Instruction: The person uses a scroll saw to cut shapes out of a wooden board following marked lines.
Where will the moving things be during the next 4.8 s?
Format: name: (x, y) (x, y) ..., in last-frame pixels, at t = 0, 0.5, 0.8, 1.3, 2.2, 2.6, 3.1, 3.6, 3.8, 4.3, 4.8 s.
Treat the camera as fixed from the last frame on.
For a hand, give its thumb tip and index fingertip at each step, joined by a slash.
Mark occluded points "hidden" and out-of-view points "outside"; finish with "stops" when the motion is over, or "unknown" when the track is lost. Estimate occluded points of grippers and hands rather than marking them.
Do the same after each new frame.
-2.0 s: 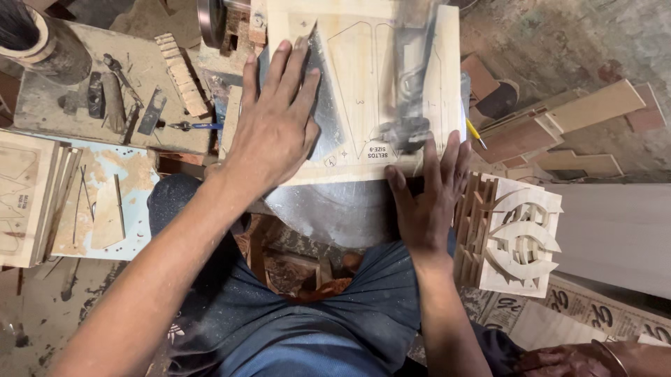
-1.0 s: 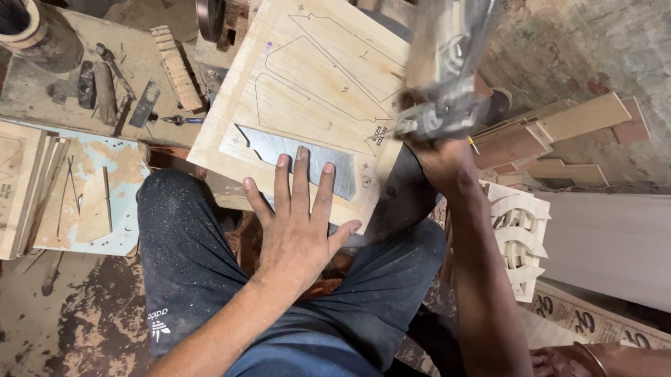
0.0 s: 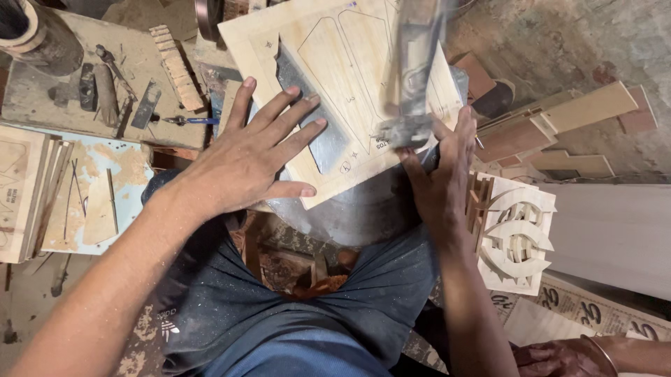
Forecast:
plywood board with marked outlines: (344, 89) (340, 82) (338, 79) (341, 81) (339, 75) (306, 99) (303, 171) (323, 188) (324, 181) (321, 174) (320, 176)
left hand: (313, 198)/(322, 121) (311, 190)/(319, 111) (310, 188)/(317, 106) (313, 191)/(317, 110) (323, 134)/(315, 77) (314, 38)/outside (231, 194)/(194, 118) (257, 257)/(295, 208) (262, 261)/(298, 204) (287, 279)/(296, 203) (288, 277)/(295, 203)
right hand: (399, 150)/(430, 115) (404, 145)/(429, 111) (405, 139)/(431, 116) (404, 146)/(427, 118) (363, 163)/(388, 136) (371, 174)/(385, 127) (394, 149)/(390, 151) (402, 145)/(406, 121) (395, 157)/(392, 136) (401, 146)/(397, 133) (396, 140)/(389, 123)

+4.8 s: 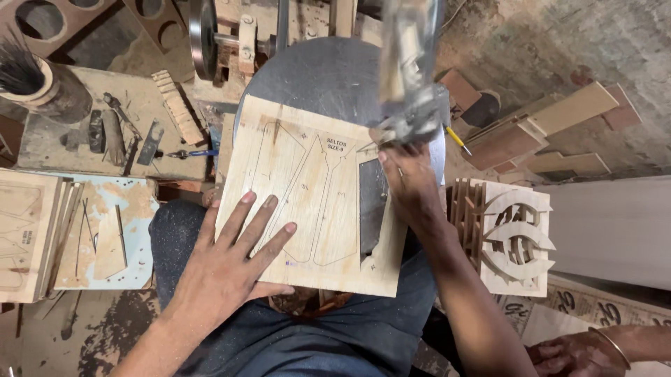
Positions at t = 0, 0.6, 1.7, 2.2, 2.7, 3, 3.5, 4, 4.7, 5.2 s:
plywood board with marked outlines: (315, 194) (314, 191) (315, 185) (316, 181) (317, 177) (315, 175) (315, 170) (315, 165) (316, 159) (318, 153)
left hand: (291, 292)/(292, 220) (295, 289)/(295, 219) (295, 284)/(295, 218) (296, 283)/(298, 216) (297, 277)/(297, 212) (295, 275)/(296, 210) (292, 275)/(295, 208) (295, 269)/(298, 203) (298, 263)/(300, 196) (298, 257)/(303, 191)
right hand: (384, 154)/(376, 138) (386, 148)/(392, 106) (389, 137)/(376, 142) (388, 140)/(377, 122) (385, 129)/(378, 114) (376, 142)/(376, 116) (382, 158)/(399, 106) (431, 116)/(408, 89) (386, 120)/(381, 93) (427, 87)/(398, 82)

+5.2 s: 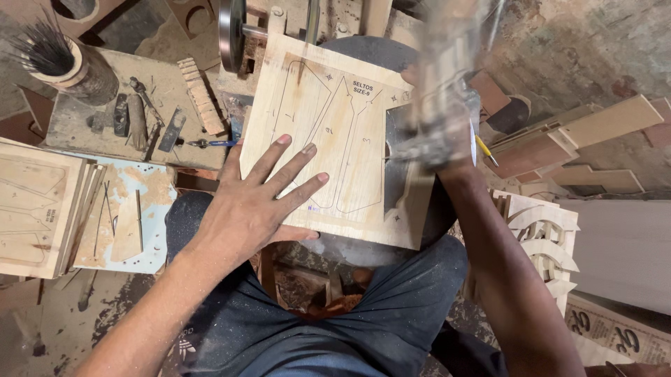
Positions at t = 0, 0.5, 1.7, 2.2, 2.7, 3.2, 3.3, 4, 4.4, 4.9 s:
plywood board with marked outlines: (340, 140) (340, 137) (337, 122) (337, 117) (338, 113) (334, 112) (334, 110) (335, 107) (325, 128) (317, 174)
left hand: (313, 243)/(324, 176) (313, 240)/(325, 172) (330, 223)/(345, 160) (333, 222)/(345, 158) (333, 219)/(345, 155) (331, 215)/(345, 151) (331, 214)/(345, 150) (337, 211)/(343, 147) (317, 141)/(303, 85) (263, 180)/(226, 143)
right hand: (457, 81)/(425, 76) (446, 82)/(452, 72) (407, 187)/(419, 165) (406, 183)/(415, 171) (407, 183)/(416, 175) (403, 182)/(416, 164) (404, 183)/(422, 155) (397, 183)/(413, 165) (389, 186)/(398, 160) (400, 181)/(406, 175)

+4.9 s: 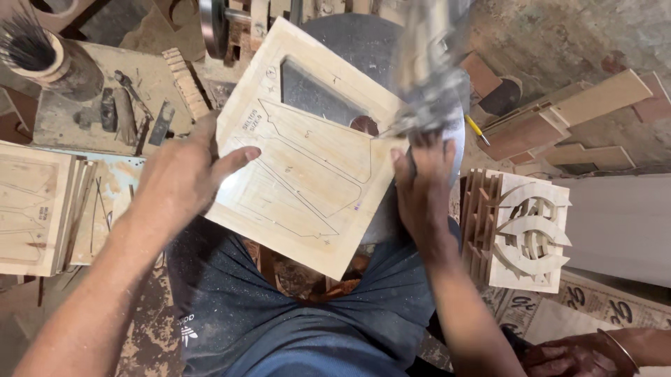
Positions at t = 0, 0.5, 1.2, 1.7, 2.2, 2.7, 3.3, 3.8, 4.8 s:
plywood board with marked outlines: (311, 150) (313, 143) (307, 133) (301, 132) (297, 128) (299, 126) (301, 119) (303, 115) (293, 152)
left hand: (257, 156)/(218, 122) (257, 145)/(220, 118) (256, 138)/(217, 105) (252, 135)/(215, 99) (248, 126)/(214, 102) (249, 123)/(211, 109) (250, 119)/(212, 108) (252, 114)/(210, 104) (375, 113)/(379, 64)
right hand: (394, 154)/(401, 148) (385, 172)/(402, 136) (385, 162)/(399, 128) (380, 176)/(394, 147) (372, 172)/(391, 138) (373, 162)/(389, 136) (372, 157)/(387, 144) (378, 154)/(393, 131) (379, 200)/(387, 169)

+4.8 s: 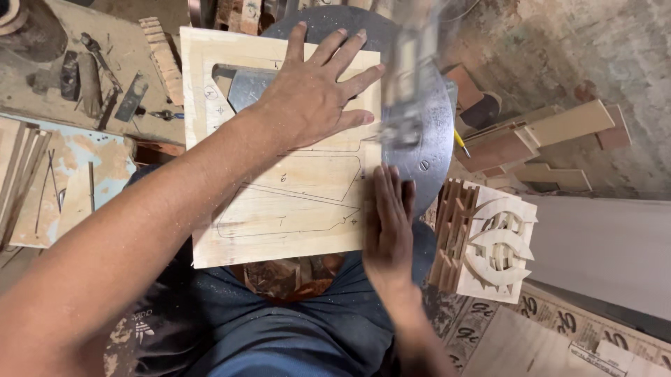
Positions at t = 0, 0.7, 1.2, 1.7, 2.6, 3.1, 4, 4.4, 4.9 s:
plywood board with marked outlines: (285, 149) (287, 161) (296, 166) (314, 172) (346, 182) (353, 185) (345, 179) (347, 177) (344, 173)
left hand: (371, 116)/(378, 67) (368, 116)/(370, 60) (367, 115)/(353, 54) (354, 129)/(371, 100) (352, 132)/(349, 88) (351, 131)/(342, 84) (344, 129)/(338, 83) (344, 128)/(338, 80) (344, 125)/(338, 77)
right hand: (371, 203)/(380, 172) (382, 191)/(385, 165) (402, 179)/(399, 157) (416, 157)/(424, 140) (420, 239)/(440, 213) (437, 216)/(452, 188) (434, 221)/(445, 191) stops

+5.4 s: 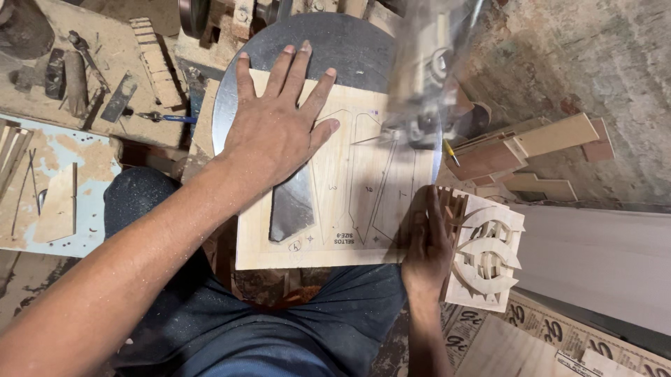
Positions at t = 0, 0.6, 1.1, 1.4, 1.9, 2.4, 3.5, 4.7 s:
plywood board with marked outlines: (333, 172) (335, 168) (331, 164) (330, 166) (337, 173) (336, 179) (287, 189) (287, 189)
left hand: (334, 122)/(329, 73) (334, 118)/(328, 69) (335, 116)/(329, 65) (336, 115)/(330, 63) (343, 120)/(331, 61) (339, 126)/(321, 34) (112, 184)/(84, 146) (143, 161)/(107, 127)
right hand: (423, 227)/(433, 190) (426, 219)/(436, 181) (423, 218)/(433, 184) (450, 210)/(445, 184) (403, 176)/(422, 147) (282, 252)/(240, 251) (255, 234)/(234, 230) outside

